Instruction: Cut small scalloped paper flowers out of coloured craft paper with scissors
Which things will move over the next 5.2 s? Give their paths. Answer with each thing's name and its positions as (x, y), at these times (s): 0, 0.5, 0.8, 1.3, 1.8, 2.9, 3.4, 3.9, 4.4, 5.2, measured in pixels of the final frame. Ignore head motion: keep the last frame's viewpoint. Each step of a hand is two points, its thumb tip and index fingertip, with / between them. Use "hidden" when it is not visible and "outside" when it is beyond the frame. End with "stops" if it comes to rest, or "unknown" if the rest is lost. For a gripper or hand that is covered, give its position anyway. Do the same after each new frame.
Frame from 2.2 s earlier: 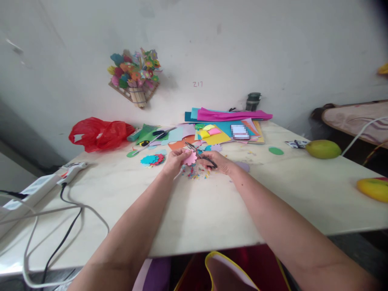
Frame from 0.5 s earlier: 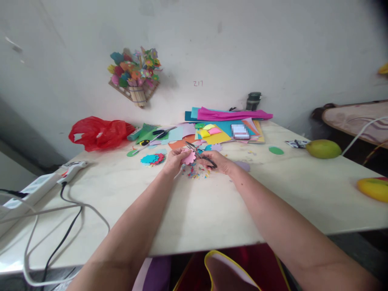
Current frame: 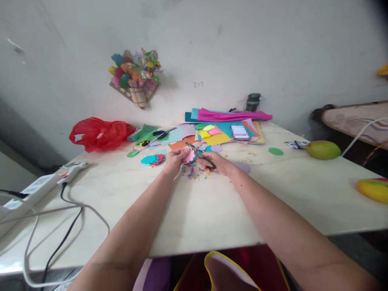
black-handled scissors: (202, 156) (201, 156) (201, 157) (199, 156) (198, 156) (207, 149) (206, 149) (207, 149) (205, 154) (203, 155)
pink scalloped paper flower: (189, 155) (190, 155) (190, 154) (190, 153) (190, 153) (196, 160) (199, 161) (194, 156) (188, 150) (187, 150)
left hand: (191, 150)/(187, 154) (191, 149)/(188, 153) (191, 148)/(189, 151) (191, 148)/(189, 151) (191, 147)/(188, 152) (200, 158)/(197, 148) (204, 162)/(202, 155) (199, 156)/(195, 156) (192, 149)/(192, 150) (191, 149)/(190, 149)
right hand: (196, 164)/(201, 163) (193, 163)/(199, 162) (192, 163)/(198, 162) (190, 163)/(196, 161) (188, 163)/(195, 161) (200, 154)/(203, 149) (202, 157)/(202, 150) (201, 156)/(202, 149) (198, 155)/(202, 158) (196, 160)/(201, 162)

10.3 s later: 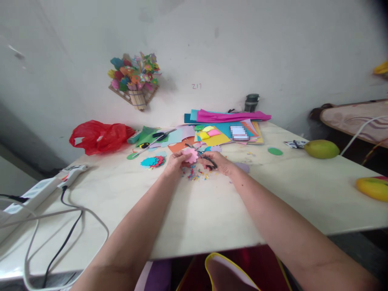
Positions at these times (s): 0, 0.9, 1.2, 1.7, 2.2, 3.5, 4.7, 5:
pink scalloped paper flower: (190, 154) (192, 155) (193, 156) (192, 156) (191, 156) (191, 157) (198, 161) (194, 157)
left hand: (193, 154)/(190, 156) (194, 154)/(190, 158) (193, 151)/(191, 156) (193, 152)/(190, 156) (193, 151)/(189, 157) (193, 152)/(188, 156) (200, 159)/(196, 161) (196, 155)/(192, 158)
right hand: (196, 163)/(201, 163) (196, 163)/(202, 163) (196, 163)/(201, 163) (196, 163)/(201, 164) (196, 163)/(201, 164) (194, 166)/(199, 163) (199, 157)/(203, 149) (198, 159)/(201, 152)

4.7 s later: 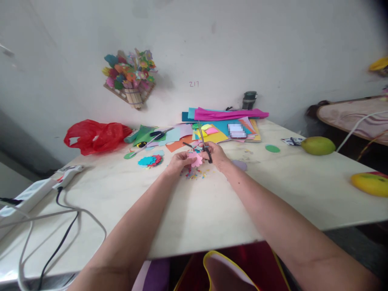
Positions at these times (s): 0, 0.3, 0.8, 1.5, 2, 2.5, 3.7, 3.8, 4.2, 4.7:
black-handled scissors: (204, 148) (203, 149) (200, 153) (202, 155) stops
pink scalloped paper flower: (195, 159) (191, 156) (187, 153) (187, 154) (187, 156) (187, 156) (187, 157) (187, 156) (188, 157) (190, 158)
left hand: (197, 158)/(193, 160) (193, 154)/(190, 156) (191, 152)/(189, 153) (191, 154)/(188, 157) (190, 156)/(188, 158) stops
right hand: (196, 155)/(200, 148) (195, 157)/(198, 150) (194, 159)/(198, 159) (197, 163)/(203, 165) (199, 166)/(201, 165) (198, 168)/(200, 166) (196, 166)/(198, 165) stops

